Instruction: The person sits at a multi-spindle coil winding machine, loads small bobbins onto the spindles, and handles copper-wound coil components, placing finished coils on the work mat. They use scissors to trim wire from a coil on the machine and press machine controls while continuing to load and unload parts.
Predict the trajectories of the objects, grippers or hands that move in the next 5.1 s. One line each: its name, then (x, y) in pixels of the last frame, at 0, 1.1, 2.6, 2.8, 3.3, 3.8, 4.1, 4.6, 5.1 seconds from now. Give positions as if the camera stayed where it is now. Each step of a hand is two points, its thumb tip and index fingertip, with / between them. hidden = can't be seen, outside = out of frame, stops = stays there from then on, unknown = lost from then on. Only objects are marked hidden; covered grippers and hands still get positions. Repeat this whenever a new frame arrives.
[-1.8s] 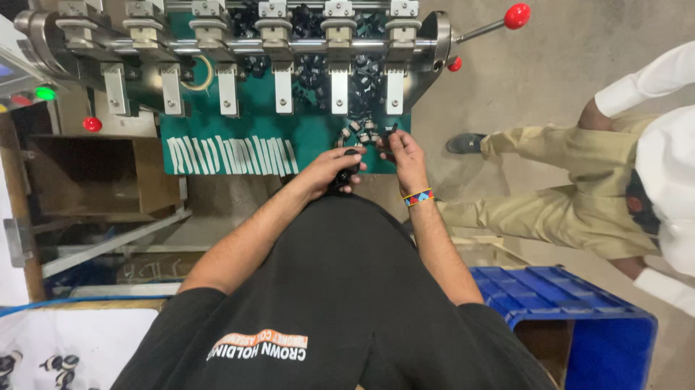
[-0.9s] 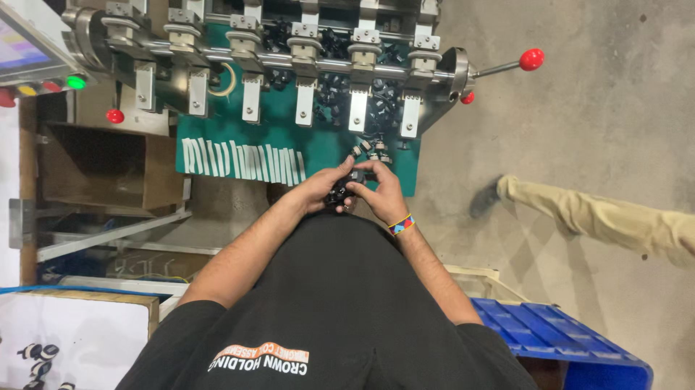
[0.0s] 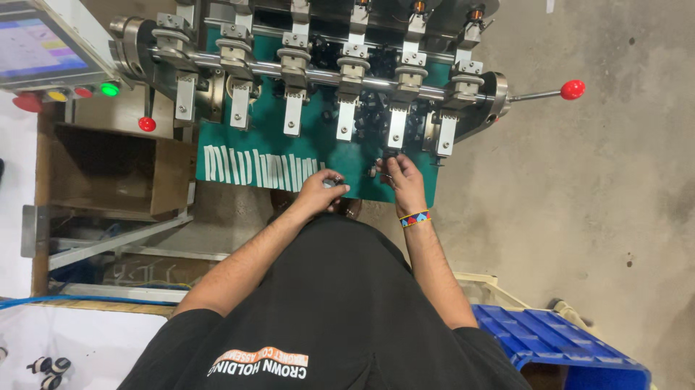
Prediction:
small black bobbin: hidden hidden hidden (246, 157) (242, 138) stops
small black bobbin: hidden hidden hidden hidden (211, 169) (195, 153) (200, 148) (190, 127) (190, 128)
left hand: (351, 186)/(345, 178) (310, 181)/(307, 168) (267, 168)/(267, 149) (261, 167)/(262, 149) (233, 151)/(235, 149) (228, 162)/(217, 146) (214, 162)/(210, 144) (211, 178)/(206, 168) (219, 209)/(208, 213)
right hand: (391, 155)/(385, 155) (351, 147)/(347, 148) (290, 156)/(288, 156) (286, 156)/(271, 169) (264, 143)/(267, 144) (254, 146)/(257, 143) (222, 158)/(226, 156) (211, 125)/(212, 130) (231, 176)/(242, 164)

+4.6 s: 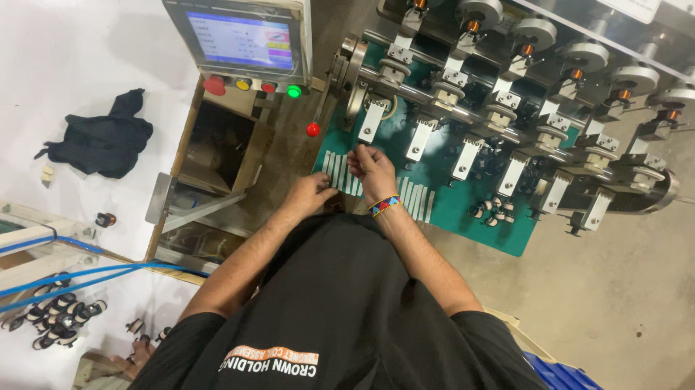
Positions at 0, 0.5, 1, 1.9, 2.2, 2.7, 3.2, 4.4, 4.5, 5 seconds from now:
bunch of white-taped finished coils: (493, 210) (493, 210) (491, 207) (482, 210) (485, 221) (488, 206) (481, 202) (433, 214) (411, 216) (256, 296)
left hand: (340, 189)/(333, 176) (324, 214)/(308, 214) (349, 209)/(336, 220) (371, 243)/(358, 247) (373, 242)/(362, 243) (373, 244)/(365, 245) (370, 243)/(360, 246) (337, 267)/(329, 272) (326, 276)/(321, 280) (286, 316)/(283, 320)
right hand: (361, 142)/(357, 146) (359, 191)/(366, 180) (480, 200)/(508, 196) (477, 213)/(488, 202) (476, 228)/(490, 214) (481, 207)/(490, 196) (472, 212)/(485, 193) (427, 202)/(417, 199) (396, 211)/(389, 206) (258, 314)/(243, 309)

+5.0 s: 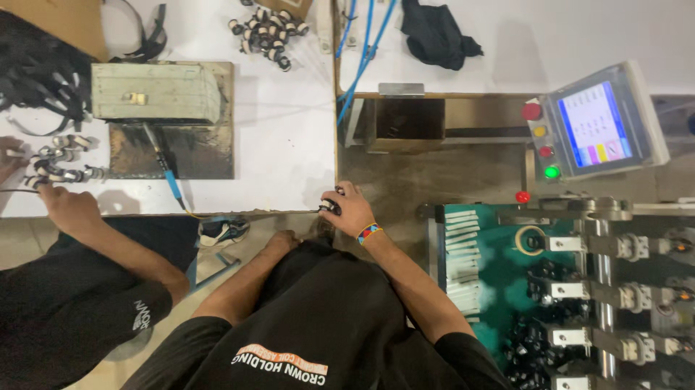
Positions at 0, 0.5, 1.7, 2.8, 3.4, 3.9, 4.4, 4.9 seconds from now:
roll of cream masking tape: (530, 241) (530, 241) (530, 241) (436, 355) (419, 372) (413, 362) (431, 373) (440, 371)
bunch of white-taped finished coils: (330, 204) (266, 153) (266, 153) hidden hidden hidden hidden hidden
left hand: (314, 238)/(304, 236) (337, 232)/(331, 232) (518, 282)/(520, 273) outside/(494, 384) outside outside (474, 382)/(483, 379) (479, 389)/(497, 380)
right hand: (321, 213)/(322, 197) (305, 174)/(309, 152) (418, 377)/(419, 368) (449, 368)/(447, 365) outside/(451, 379) (446, 369)/(433, 364) (466, 383)/(450, 367) (469, 367)/(456, 361)

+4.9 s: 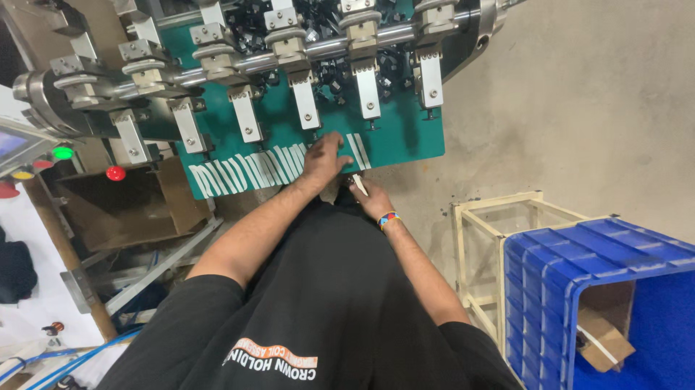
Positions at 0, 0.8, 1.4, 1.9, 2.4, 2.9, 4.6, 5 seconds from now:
roll of cream masking tape: (361, 185) (352, 183) (351, 194) (394, 183) (397, 110) (398, 107) (398, 107) (379, 142)
short metal lever with red ball knob: (112, 164) (112, 164) (112, 164) (112, 164) (112, 164) (99, 144) (111, 159) (111, 159)
left hand: (363, 157)/(349, 134) (357, 146)/(339, 124) (349, 137)/(344, 125) (313, 197)/(305, 191) (184, 176)/(190, 171) (85, 117)/(126, 137) (153, 165)/(192, 162) (333, 176)/(324, 150)
right hand: (339, 173)/(343, 174) (327, 167)/(332, 161) (336, 156)/(332, 172) (375, 184)/(386, 182) (394, 136)/(398, 129) outside (415, 100)/(416, 84) (372, 158)/(374, 148)

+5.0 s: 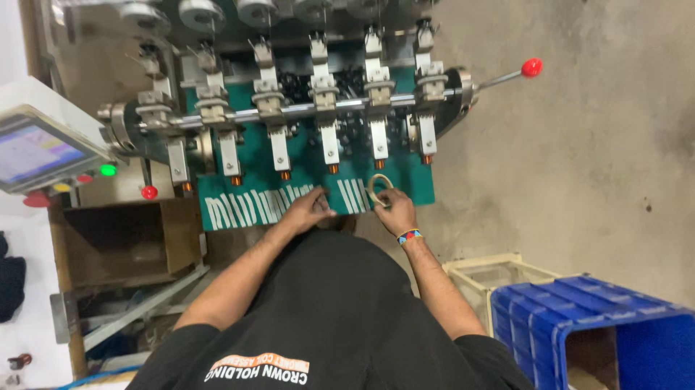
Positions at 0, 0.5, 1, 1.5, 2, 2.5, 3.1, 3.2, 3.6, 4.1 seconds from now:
roll of cream masking tape: (380, 190) (347, 239) (344, 237) (339, 236) (344, 250) (349, 225) (232, 149) stops
strip of cream tape: hidden (341, 225) (340, 202) (337, 199) (337, 199) (337, 199) hidden hidden hidden hidden
strip of cream tape: hidden hidden hidden (332, 225) (331, 203) (330, 199) hidden hidden hidden hidden
left hand: (340, 213)/(333, 192) (350, 220)/(339, 213) (346, 183)/(344, 176) (340, 214)/(334, 203) (338, 180)/(338, 169) (306, 233)/(301, 222) (271, 246)/(265, 247) (266, 253)/(262, 254) (263, 266)/(262, 264) (262, 267)/(262, 265)
right hand: (374, 202)/(376, 193) (344, 229)/(341, 239) (333, 208)/(333, 227) (326, 224)/(325, 229) (332, 224)/(337, 236) (331, 229)/(337, 222) (342, 179)/(340, 170) (346, 179)/(338, 170) (343, 179)/(339, 177) (337, 182)/(332, 169)

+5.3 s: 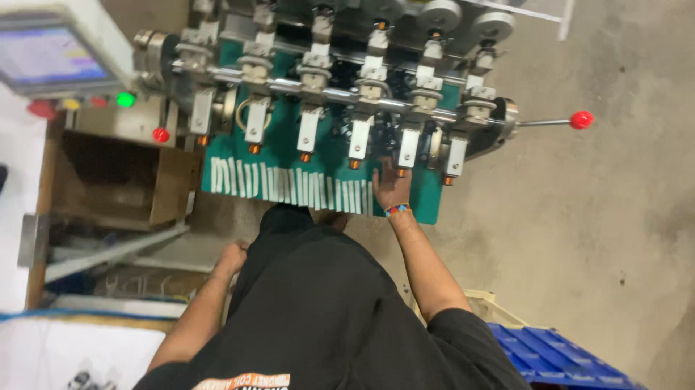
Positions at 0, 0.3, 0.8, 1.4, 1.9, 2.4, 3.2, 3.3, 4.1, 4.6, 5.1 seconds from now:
black-handled scissors: hidden hidden hidden (379, 222) (598, 109) (510, 106) (498, 95) (475, 95) (410, 90) (421, 100) (423, 132)
left hand: (255, 236)/(256, 233) (269, 214)/(265, 216) (297, 192)/(292, 195) (311, 194)/(308, 201) (476, 112)/(470, 113) (488, 81)/(473, 84) (443, 59)/(423, 65) (443, 62)/(422, 65) (394, 52)/(380, 58) (386, 39)/(378, 41) (389, 65)/(383, 65)
right hand: (373, 168)/(378, 157) (397, 138)/(403, 128) (396, 144)/(408, 133) (384, 241)/(394, 224) (585, 137)/(607, 97) (516, 124)/(520, 92) (504, 115)/(513, 82) (486, 112)/(491, 81) (425, 106)/(429, 66) (433, 114)/(436, 86) (432, 147)/(431, 120)

